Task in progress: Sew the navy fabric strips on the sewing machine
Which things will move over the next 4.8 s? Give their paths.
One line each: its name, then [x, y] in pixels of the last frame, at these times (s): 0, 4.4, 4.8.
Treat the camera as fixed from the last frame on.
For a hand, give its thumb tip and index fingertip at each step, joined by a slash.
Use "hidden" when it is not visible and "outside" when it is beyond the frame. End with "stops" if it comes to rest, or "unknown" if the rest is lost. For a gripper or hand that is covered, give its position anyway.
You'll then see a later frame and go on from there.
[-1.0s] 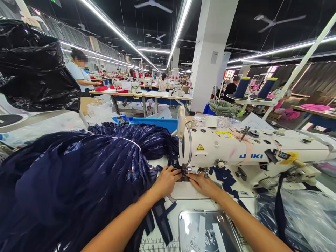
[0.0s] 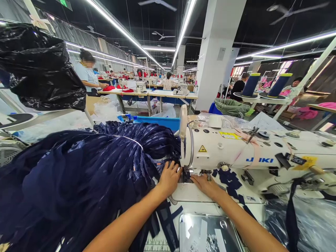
tied bundle of navy fabric pieces: [93, 176] hidden [95, 189]

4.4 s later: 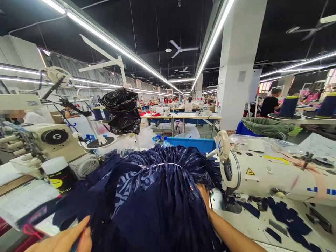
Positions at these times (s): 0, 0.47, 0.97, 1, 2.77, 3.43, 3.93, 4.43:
tied bundle of navy fabric pieces: hidden [156, 195] [154, 192] [155, 191] [175, 177] stops
navy fabric strip: hidden hidden hidden hidden hidden hidden outside [248, 238]

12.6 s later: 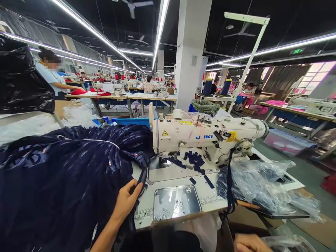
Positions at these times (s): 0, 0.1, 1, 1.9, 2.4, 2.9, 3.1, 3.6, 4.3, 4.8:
navy fabric strip: [142, 178] [142, 179] [161, 165] [162, 171] [163, 171] [163, 170] [163, 169] [162, 170] [162, 166] [162, 164]
left hand: [144, 183]/[136, 194] [145, 184]/[136, 194] [162, 176]/[163, 179] [157, 185]/[162, 181] [158, 185]/[163, 181] [158, 183]/[162, 182] [158, 183]/[162, 181] [158, 181]/[163, 178] [161, 177]/[165, 173] [162, 174]/[165, 171]

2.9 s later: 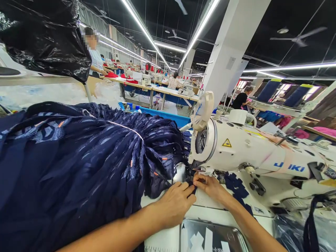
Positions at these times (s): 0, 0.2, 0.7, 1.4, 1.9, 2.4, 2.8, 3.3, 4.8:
navy fabric strip: [191, 183] [191, 182] [190, 184] [190, 178] [191, 176] stops
left hand: [185, 204]/[190, 202] [185, 203]/[190, 202] [186, 200]/[192, 196] [188, 194]/[193, 189] [190, 190]/[192, 186] [186, 190]/[195, 187] [183, 179]/[188, 182] [179, 183]/[188, 185] [179, 177]/[189, 177]
right hand: [196, 181]/[195, 187] [195, 183]/[194, 186] [199, 189]/[190, 188] [203, 183]/[191, 178] [203, 180]/[192, 176] [201, 182]/[191, 175] [197, 185]/[190, 181] [197, 184]/[189, 182] [196, 180]/[191, 176]

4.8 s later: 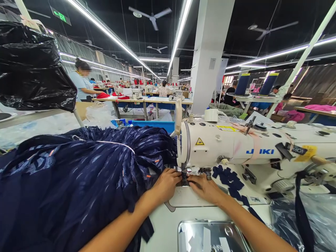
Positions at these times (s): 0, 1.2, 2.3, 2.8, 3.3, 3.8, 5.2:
navy fabric strip: hidden hidden hidden [136, 222] outside [179, 211] [195, 184]
left hand: [174, 183]/[184, 181] [174, 178]/[178, 174] [177, 189]/[178, 185] [137, 198]/[135, 202] [179, 250]/outside [176, 206]/[177, 206] [194, 193]/[192, 198]
right hand: [191, 183]/[186, 180] [189, 180]/[188, 180] [195, 178]/[191, 176] [199, 178]/[191, 176] unknown

